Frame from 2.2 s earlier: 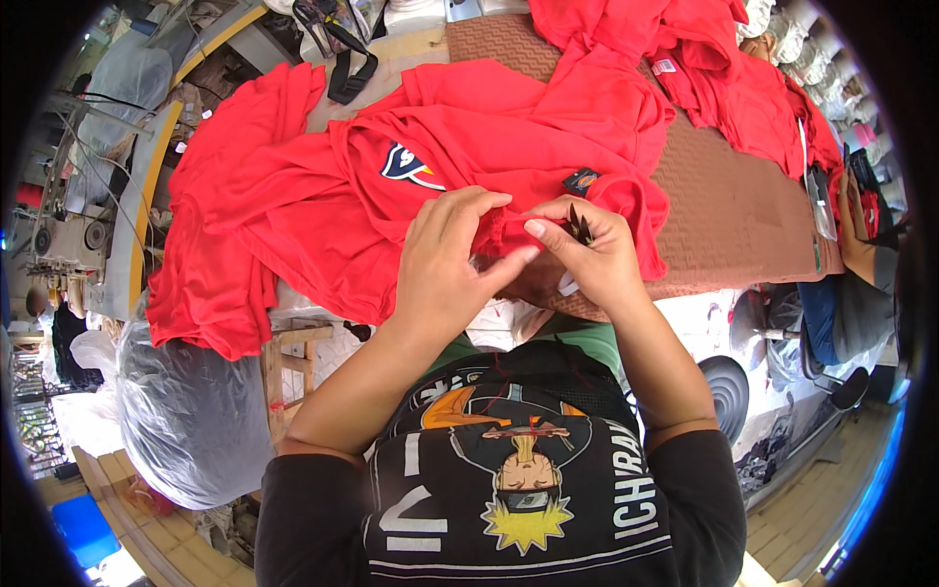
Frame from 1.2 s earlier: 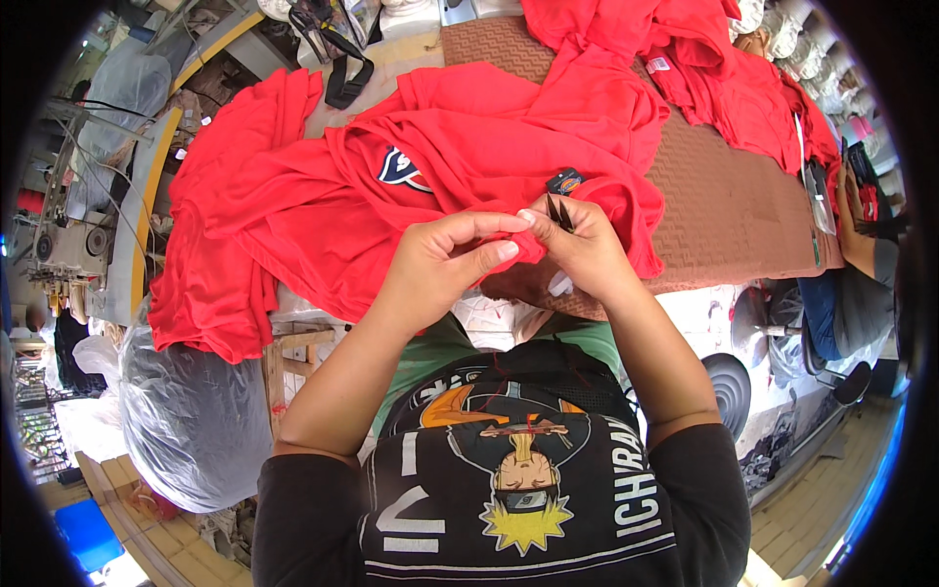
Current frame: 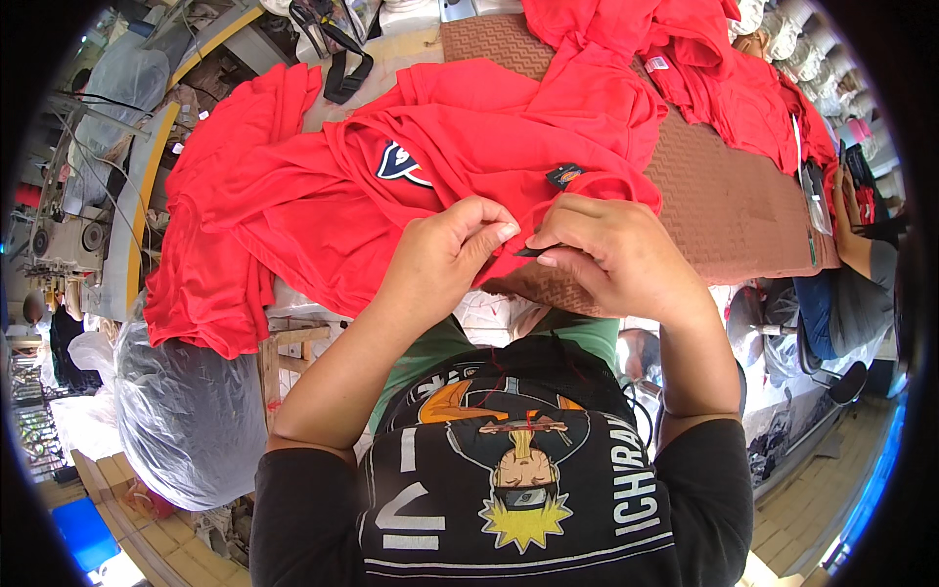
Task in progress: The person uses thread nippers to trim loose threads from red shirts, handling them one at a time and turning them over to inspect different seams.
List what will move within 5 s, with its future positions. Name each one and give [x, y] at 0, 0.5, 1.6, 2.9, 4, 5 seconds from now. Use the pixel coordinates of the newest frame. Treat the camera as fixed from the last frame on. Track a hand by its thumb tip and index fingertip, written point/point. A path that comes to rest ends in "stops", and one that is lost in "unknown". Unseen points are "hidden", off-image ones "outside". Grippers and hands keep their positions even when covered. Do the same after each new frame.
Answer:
thread nippers: [543, 254] [586, 212] [575, 236] [552, 238] [587, 218] [564, 238]
left hand: [497, 231]/[499, 229] [537, 296]/[543, 271] [493, 229]/[493, 226] [509, 222]/[505, 217] [525, 243]/[525, 231] [523, 224]/[515, 221]
right hand: [552, 263]/[543, 237] [543, 210]/[551, 192] [538, 235]/[540, 211] [546, 249]/[560, 228] [544, 231]/[546, 234] [558, 250]/[561, 229]

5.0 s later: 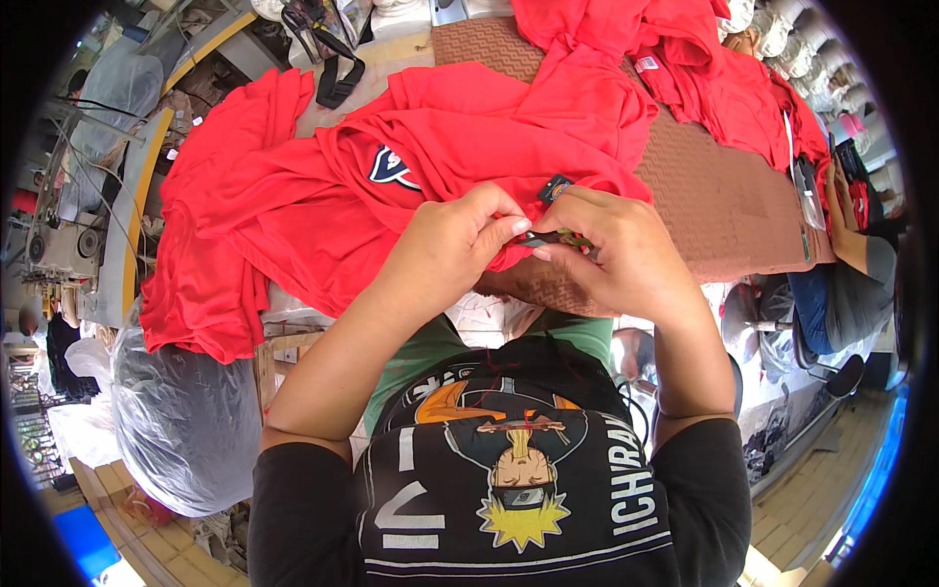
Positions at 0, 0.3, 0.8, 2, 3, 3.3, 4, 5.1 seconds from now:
red T-shirt with printed logo: [425, 188] [427, 189] [429, 190] [432, 185] [442, 183] [449, 186] [437, 197] [440, 190]
thread nippers: [555, 238] [557, 239] [549, 238] [587, 197] [667, 193] [663, 205] [554, 261] [586, 226]
left hand: [513, 224]/[505, 222] [512, 220]/[502, 217] [510, 216]/[502, 212] [430, 213]/[444, 190] [518, 237]/[509, 229] [481, 221]/[483, 206] [496, 268]/[487, 221] [514, 237]/[509, 237]
right hand: [548, 250]/[551, 229] [550, 252]/[558, 231] [544, 250]/[553, 228] [535, 207]/[539, 198] [630, 175]/[640, 166] [635, 184]/[640, 170] [514, 262]/[520, 242] [551, 235]/[563, 205]

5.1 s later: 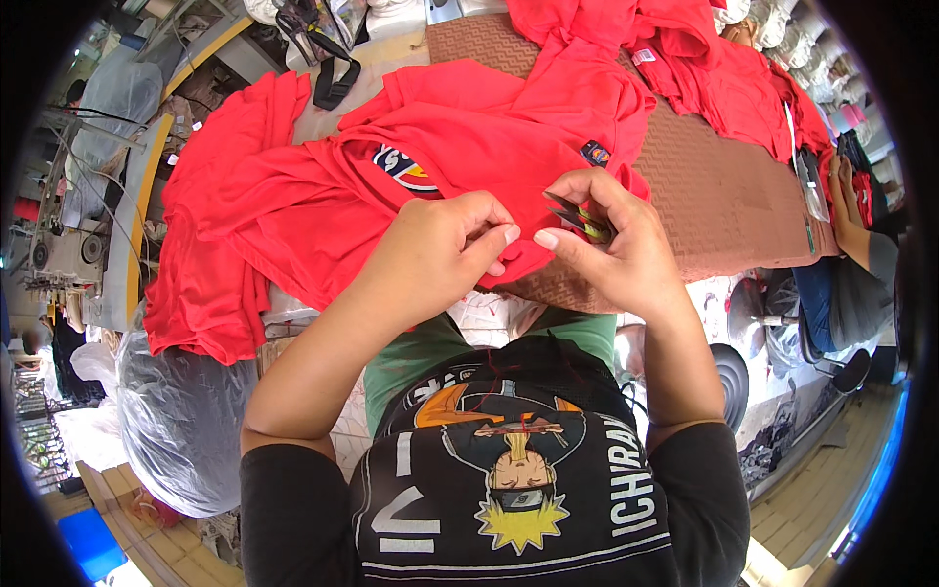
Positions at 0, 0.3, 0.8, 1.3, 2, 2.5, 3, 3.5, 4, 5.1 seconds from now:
thread nippers: [581, 220] [582, 239] [557, 246] [561, 246] [557, 245] [552, 247] [615, 195] [627, 204] stops
left hand: [508, 233]/[504, 233] [506, 229]/[501, 230] [516, 234]/[509, 232] [524, 234]/[511, 230] [522, 233]/[509, 230] [517, 195]/[505, 193] [440, 313]/[466, 281] [412, 355]/[452, 298] [430, 347]/[454, 266] [470, 354]/[483, 252]
right hand: [545, 230]/[557, 198] [558, 258]/[560, 231] [544, 262]/[546, 240] [547, 261]/[551, 241] [543, 264]/[550, 240] [542, 265]/[541, 236] [593, 209]/[598, 185] [600, 212]/[606, 188] stops

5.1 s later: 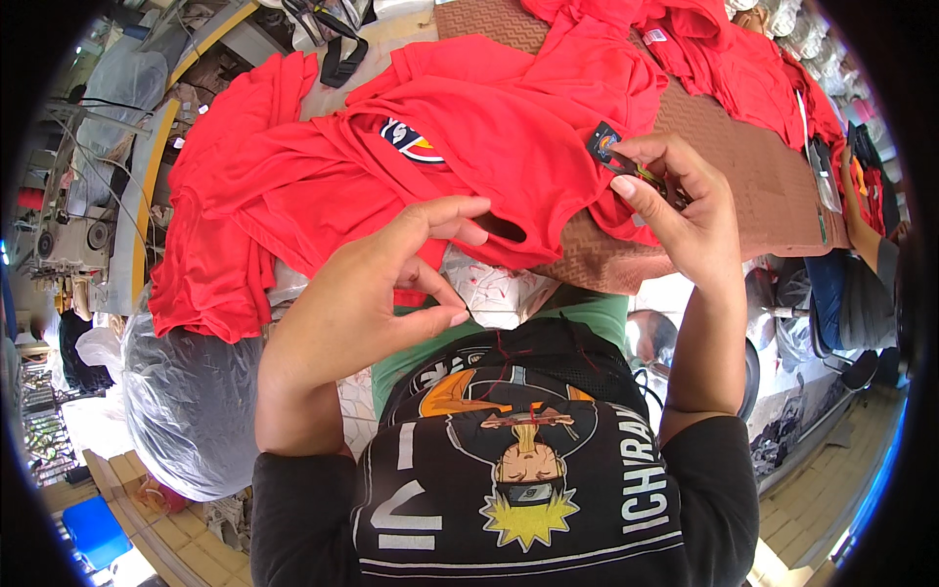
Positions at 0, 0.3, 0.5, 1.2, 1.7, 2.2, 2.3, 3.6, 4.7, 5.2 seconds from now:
red T-shirt with printed logo: [440, 166] [440, 167] [465, 163] [444, 164] [470, 147] [421, 165] [421, 165] [423, 167] [410, 166] [407, 170]
thread nippers: [643, 176] [626, 192] [572, 214] [596, 160] [777, 132] [609, 163] [556, 188] [522, 210] [507, 220] [499, 212]
left hand: [479, 323]/[493, 215] [499, 257]/[511, 209] [476, 190]/[469, 153] [416, 177]/[446, 166] [601, 344]/[632, 290] [364, 186]/[378, 181] [404, 211]/[408, 195] [474, 218]/[459, 223] [471, 205]/[458, 208] [464, 192]/[446, 193]
right hand: [614, 186]/[622, 161] [575, 218]/[579, 169] [539, 232]/[535, 192] [548, 162]/[556, 176] [732, 106]/[738, 89] [575, 156]/[566, 144] [532, 195]/[525, 181] [514, 225]/[515, 201] [500, 233]/[501, 216] [498, 228]/[505, 204]

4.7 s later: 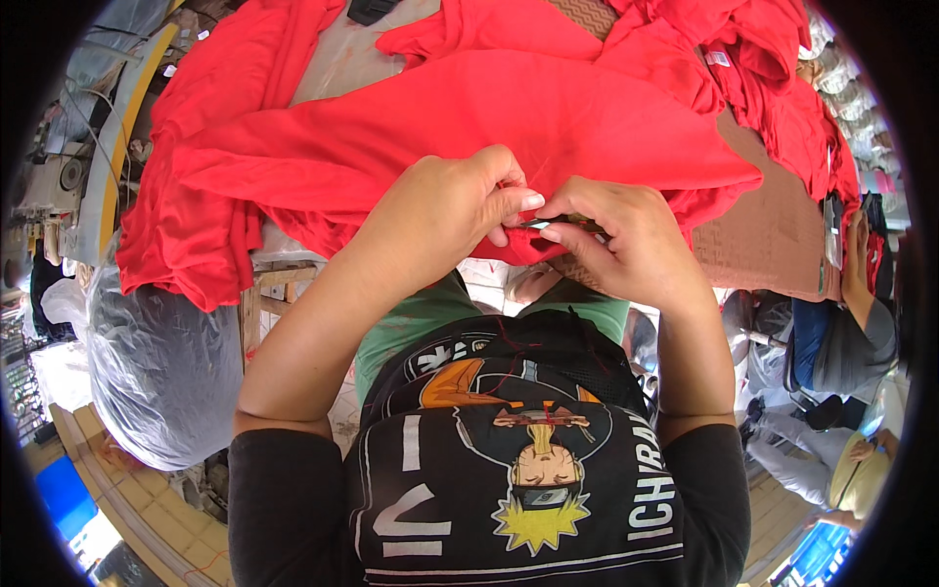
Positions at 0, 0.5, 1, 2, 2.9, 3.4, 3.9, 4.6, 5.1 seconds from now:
red T-shirt with printed logo: [469, 139] [466, 144] [471, 156] [477, 146] [463, 137] [343, 238] [451, 154] [439, 148] [425, 167]
thread nippers: [562, 223] [559, 215] [603, 203] [563, 225] [553, 197] [620, 178] [556, 210] [510, 205] [528, 186]
left hand: [526, 199]/[505, 197] [521, 182]/[496, 176] [439, 264]/[406, 262] [498, 219]/[490, 203] [493, 170]/[491, 166] [245, 466]/[285, 357] [465, 220]/[460, 200] [450, 183]/[443, 191] [361, 292]/[364, 289]
right hand: [551, 236]/[556, 217] [553, 232]/[569, 208] [576, 217]/[584, 186] [547, 237]/[559, 209] [540, 210]/[551, 186] [588, 190]/[604, 153] [558, 221]/[541, 194] [500, 218]/[498, 196] [504, 199]/[505, 176]

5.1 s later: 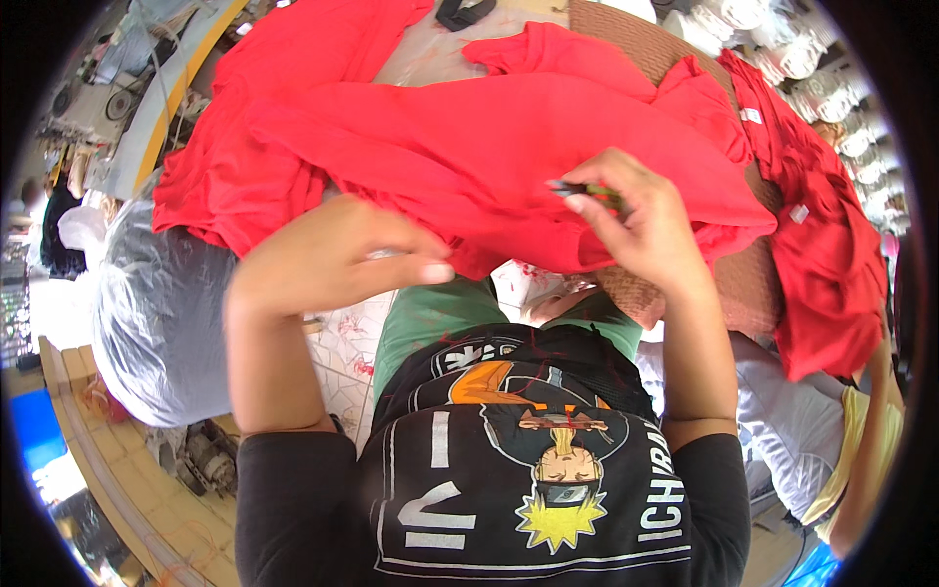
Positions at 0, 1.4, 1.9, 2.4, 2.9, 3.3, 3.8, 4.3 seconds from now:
red T-shirt with printed logo: [506, 161] [548, 171] [582, 176] [582, 176] [587, 128] [602, 161] stops
thread nippers: [593, 194] [736, 167] [749, 197] [756, 215] [717, 214] [721, 208] [718, 199] [722, 207]
left hand: [436, 258]/[432, 260] [524, 131]/[540, 73] [619, 362]/[674, 348] [615, 314]/[633, 295] outside [751, 434]/[841, 247] unknown
right hand: [571, 202]/[574, 183] [684, 152]/[683, 140] outside [740, 207]/[730, 204] [710, 205]/[723, 195] [713, 211]/[729, 199] [711, 199]/[725, 190] [715, 206]/[729, 198]

